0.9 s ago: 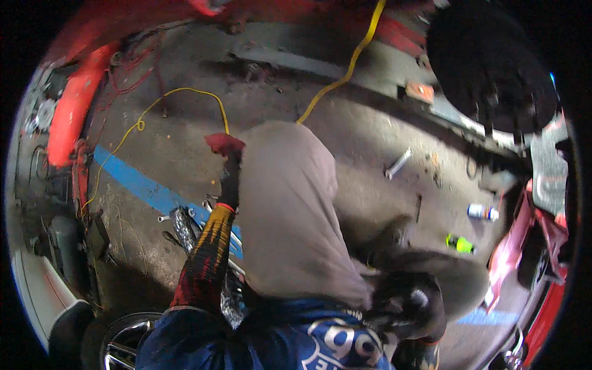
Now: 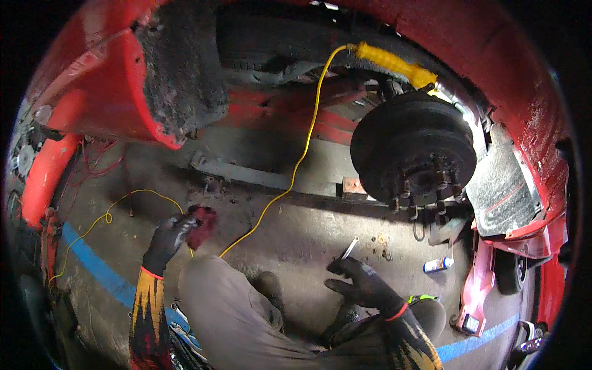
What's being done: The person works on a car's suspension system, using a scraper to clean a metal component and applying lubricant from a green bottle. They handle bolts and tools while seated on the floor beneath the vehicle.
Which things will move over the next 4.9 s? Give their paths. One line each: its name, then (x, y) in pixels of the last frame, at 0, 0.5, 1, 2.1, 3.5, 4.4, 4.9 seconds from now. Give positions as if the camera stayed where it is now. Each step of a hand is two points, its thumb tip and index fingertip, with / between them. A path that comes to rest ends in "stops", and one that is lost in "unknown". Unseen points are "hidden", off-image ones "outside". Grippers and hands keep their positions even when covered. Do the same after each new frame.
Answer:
red shop rag: (201, 225) (349, 268) (373, 263) (178, 280) hidden hidden hidden
left hand: (191, 220)/(195, 221) (355, 280)/(356, 255) (332, 265)/(344, 255) (180, 281)/(175, 272) (213, 187)/(214, 174) (257, 197)/(253, 205) (244, 197)/(238, 199)
right hand: (330, 284)/(332, 268) (341, 281)/(337, 275) (379, 271)/(382, 260) (459, 258)/(451, 250) (471, 219)/(466, 225) (461, 249)/(460, 244) (479, 262)/(476, 262)

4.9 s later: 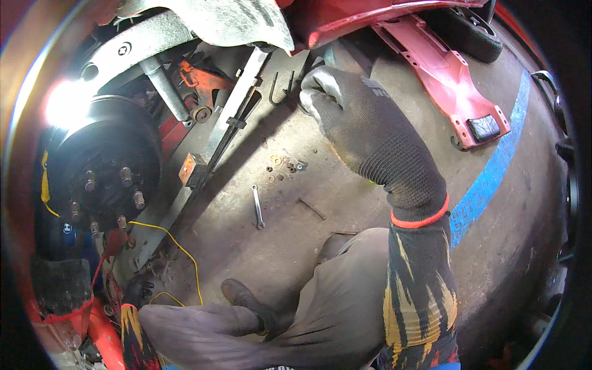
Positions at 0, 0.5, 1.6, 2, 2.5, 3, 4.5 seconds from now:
left hand: (149, 271)/(153, 272) (153, 277)/(154, 275) (242, 311)/(233, 288) (220, 320)/(206, 292) (197, 350)/(188, 325) (184, 355)/(171, 329) (191, 339)/(181, 314)
right hand: (310, 94)/(318, 94) (320, 105)/(312, 86) (323, 142)/(324, 148) (339, 125)/(343, 131) (318, 138)/(324, 140) (328, 138)/(334, 143) (335, 138)/(341, 146)

